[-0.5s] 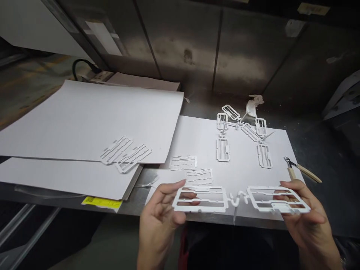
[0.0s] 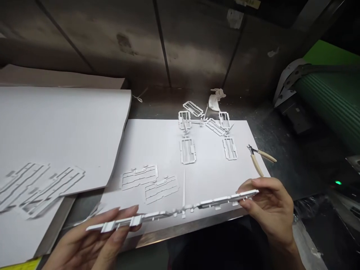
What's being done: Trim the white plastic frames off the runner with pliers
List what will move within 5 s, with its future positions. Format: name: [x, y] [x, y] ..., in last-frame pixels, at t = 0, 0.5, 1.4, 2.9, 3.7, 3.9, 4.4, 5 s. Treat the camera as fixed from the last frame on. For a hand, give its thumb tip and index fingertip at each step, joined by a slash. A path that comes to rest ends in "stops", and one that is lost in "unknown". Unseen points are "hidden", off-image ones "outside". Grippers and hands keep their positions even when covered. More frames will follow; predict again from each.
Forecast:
cutting pliers with beige handles: [259, 157] [259, 157] [251, 189] [219, 205] [219, 196] [227, 180] [208, 151] [206, 150]
white plastic frame: [124, 223] [174, 216] [172, 197] [184, 213] [186, 204] [174, 205] [153, 219] [169, 191]
white plastic frame: [228, 200] [238, 188] [208, 149] [226, 167] [222, 158] [222, 158] [212, 158] hidden
white plastic runner: [183, 209] [207, 199] [189, 170] [206, 187] [211, 168] [211, 168] hidden hidden
right hand: [239, 201]/[251, 185] [255, 177]/[254, 167] [253, 199]/[243, 180] [209, 209]/[214, 221] [211, 198]/[226, 210] [220, 189]/[228, 188] [211, 159]/[212, 150] [212, 151]/[210, 151]

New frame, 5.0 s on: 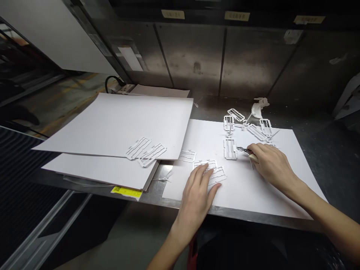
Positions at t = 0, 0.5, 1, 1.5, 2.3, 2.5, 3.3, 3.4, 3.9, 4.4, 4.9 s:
cutting pliers with beige handles: [247, 151] [245, 153] [246, 152] [253, 154] [297, 155] [290, 155] [298, 169] [286, 180] [271, 194] [271, 193] [258, 192]
white plastic frame: [214, 177] [214, 177] [214, 177] [212, 186] [200, 173] stops
white plastic frame: hidden hidden hidden hidden [248, 175] [242, 177] [227, 180] [225, 179] [228, 187] [228, 188] [230, 195]
white plastic runner: hidden hidden hidden hidden [265, 156] [261, 156] [254, 166] [252, 165] [257, 172] [256, 174] [251, 180]
white plastic frame: [186, 156] [192, 149] [197, 146] stops
white plastic frame: [205, 165] [205, 165] [208, 172] [198, 159] stops
left hand: [215, 183]/[213, 170] [213, 163]/[202, 149] [219, 194]/[221, 179] [218, 192]/[221, 178] [232, 180]/[236, 175] [226, 175]/[232, 179] [221, 197]/[205, 181] [219, 197]/[202, 179] [216, 205]/[202, 186] [220, 203]/[209, 180] [227, 199]/[228, 178]
right hand: [253, 154]/[251, 153] [247, 155]/[247, 154] [254, 151]/[249, 151] [263, 153]/[255, 151] [270, 151]/[279, 152] [268, 154]/[275, 155] [296, 167]/[283, 172] [289, 186]/[277, 191] [264, 202]/[260, 204] [258, 197]/[264, 210] [254, 198]/[258, 212]

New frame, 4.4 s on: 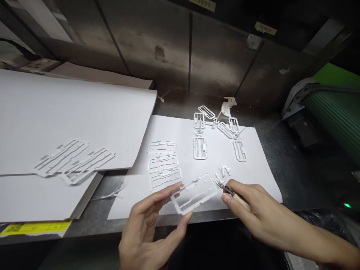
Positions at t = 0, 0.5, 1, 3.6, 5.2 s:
cutting pliers with beige handles: [234, 195] [223, 195] [227, 187] [277, 168] [277, 168]
white plastic frame: [194, 194] [195, 202] [197, 196] [201, 197] hidden
white plastic runner: [223, 174] [219, 180] [226, 172] hidden hidden
white plastic frame: [62, 157] [62, 157] [62, 157] [89, 158] [163, 171]
white plastic frame: [89, 166] [89, 166] [89, 166] [106, 161] [176, 182]
left hand: [186, 212]/[170, 189] [194, 205]/[194, 183] [196, 201]/[194, 181] [83, 168]/[94, 147] [149, 198]/[162, 192]
right hand: [223, 198]/[230, 208] [220, 199]/[225, 212] [225, 187]/[235, 202] [238, 217]/[227, 218] [163, 148]/[167, 134]

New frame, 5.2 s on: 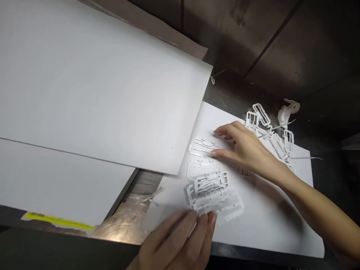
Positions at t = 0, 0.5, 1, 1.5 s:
white plastic frame: [204, 149] [207, 149] [236, 188] outside
left hand: [199, 231]/[213, 225] [218, 206]/[214, 190] [211, 210]/[215, 183] [218, 212]/[211, 167]
right hand: [212, 154]/[216, 135] [213, 157]/[221, 138] [259, 225]/[248, 174] outside

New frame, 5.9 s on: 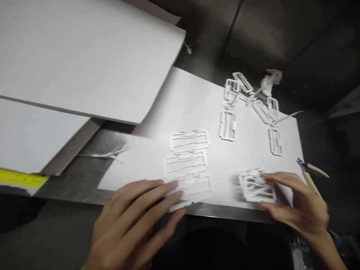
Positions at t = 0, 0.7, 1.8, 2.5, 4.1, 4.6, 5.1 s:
white plastic frame: hidden [256, 185] [272, 259] hidden hidden hidden outside
white plastic frame: [258, 187] [283, 193] [298, 221] outside hidden hidden hidden
white plastic frame: [190, 192] [190, 192] [190, 192] [190, 192] [190, 192] [208, 203] hidden
left hand: [170, 206]/[180, 196] [254, 197]/[250, 163] outside/[265, 197] unknown
right hand: [263, 200]/[273, 180] [280, 205]/[315, 183] [331, 206]/[271, 195] outside/[356, 227] [193, 243]/[186, 199] [212, 202]/[219, 204] outside

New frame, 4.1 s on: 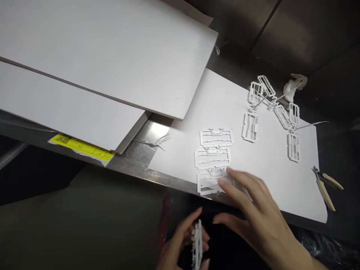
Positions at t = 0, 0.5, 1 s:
white plastic frame: [214, 181] [235, 192] hidden
right hand: [219, 222]/[216, 187] [240, 191]/[242, 194] outside

